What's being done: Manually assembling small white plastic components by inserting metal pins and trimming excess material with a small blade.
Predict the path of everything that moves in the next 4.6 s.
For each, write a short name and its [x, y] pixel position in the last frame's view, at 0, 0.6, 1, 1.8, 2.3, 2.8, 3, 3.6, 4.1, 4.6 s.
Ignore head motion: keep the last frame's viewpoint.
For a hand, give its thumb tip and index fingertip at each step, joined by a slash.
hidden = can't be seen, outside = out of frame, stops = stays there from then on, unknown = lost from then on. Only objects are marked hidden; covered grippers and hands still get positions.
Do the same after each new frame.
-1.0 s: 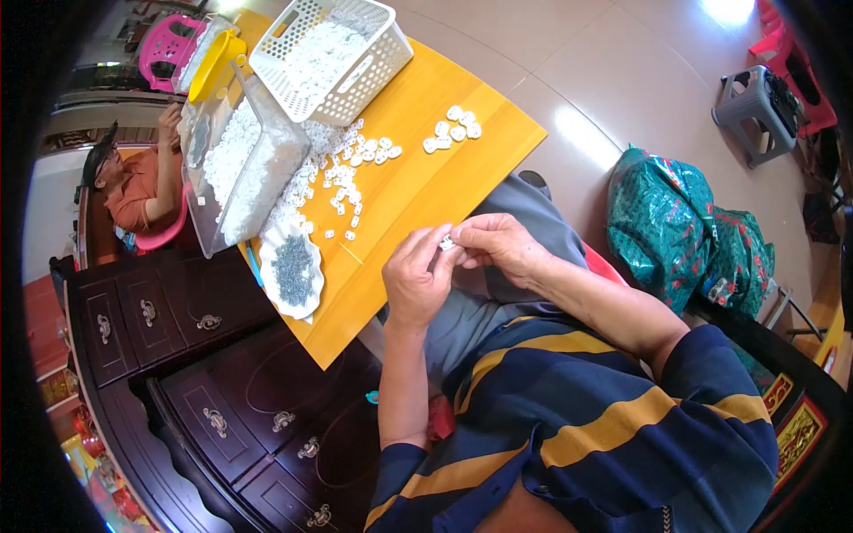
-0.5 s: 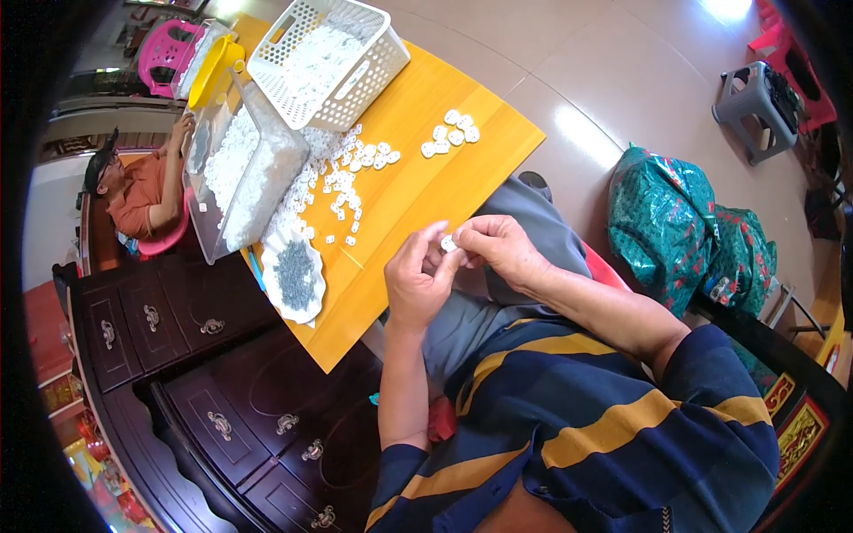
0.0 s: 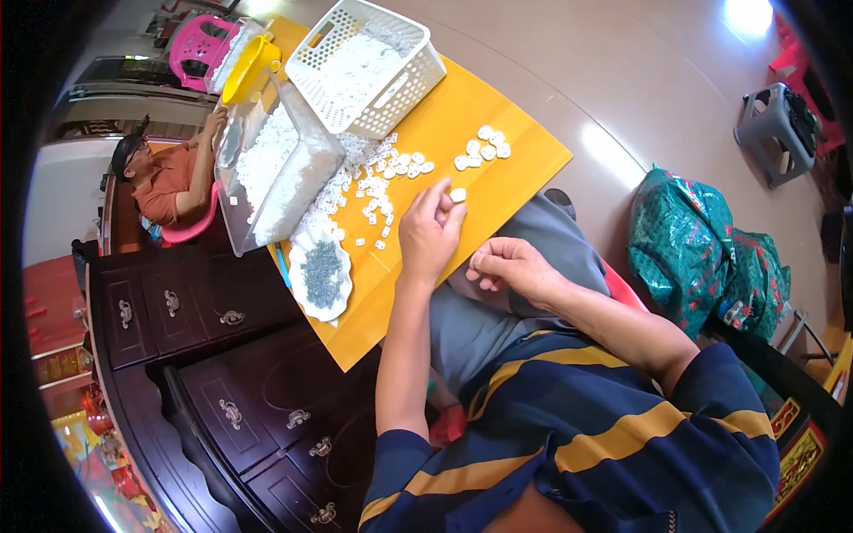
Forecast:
white oval plastic assembly: [458, 195] [463, 177] stops
small white plastic insert: hidden hidden hidden hidden [424, 194] [429, 191] [442, 198] [484, 221] stops
left hand: [454, 205]/[446, 188] [414, 188]/[401, 176] [411, 195]/[406, 196] [423, 256]/[421, 258] [422, 255]/[419, 257] [423, 252]/[420, 254] [422, 253]/[419, 252] [419, 250]/[418, 248] [417, 246]/[410, 241] [413, 245]/[408, 248]
right hand: [475, 258]/[474, 265] [475, 259]/[474, 268] [483, 250]/[481, 259] [440, 201]/[421, 165] [442, 206]/[426, 189] [432, 192]/[433, 186] [431, 190]/[435, 183] [486, 220]/[483, 214] stops

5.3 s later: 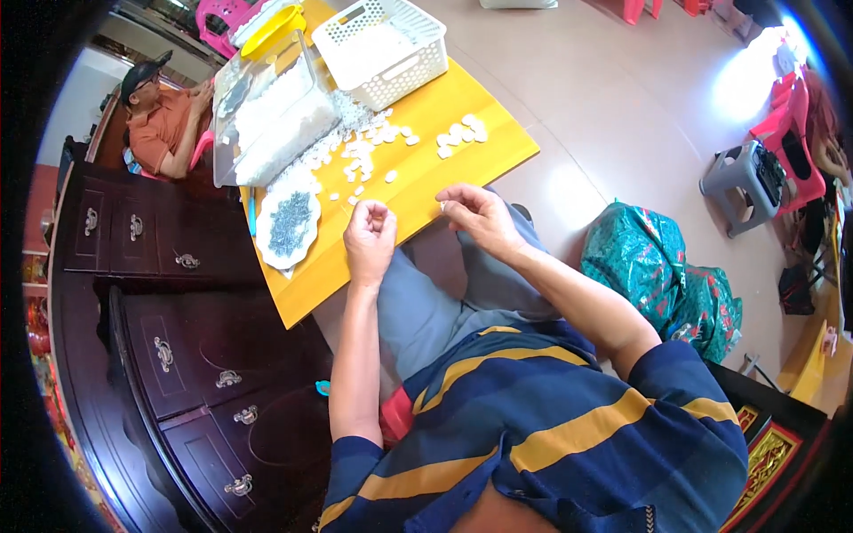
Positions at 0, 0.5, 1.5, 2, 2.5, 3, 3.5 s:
white oval plastic shell: [391, 176] [391, 176] [391, 176] [391, 176] [391, 176] [393, 173] [437, 218]
left hand: [390, 214]/[385, 212] [433, 219]/[425, 211] [436, 216]/[429, 209] [437, 217]/[432, 212] [403, 204]/[392, 180] [395, 184]/[394, 175] [436, 221]/[435, 212]

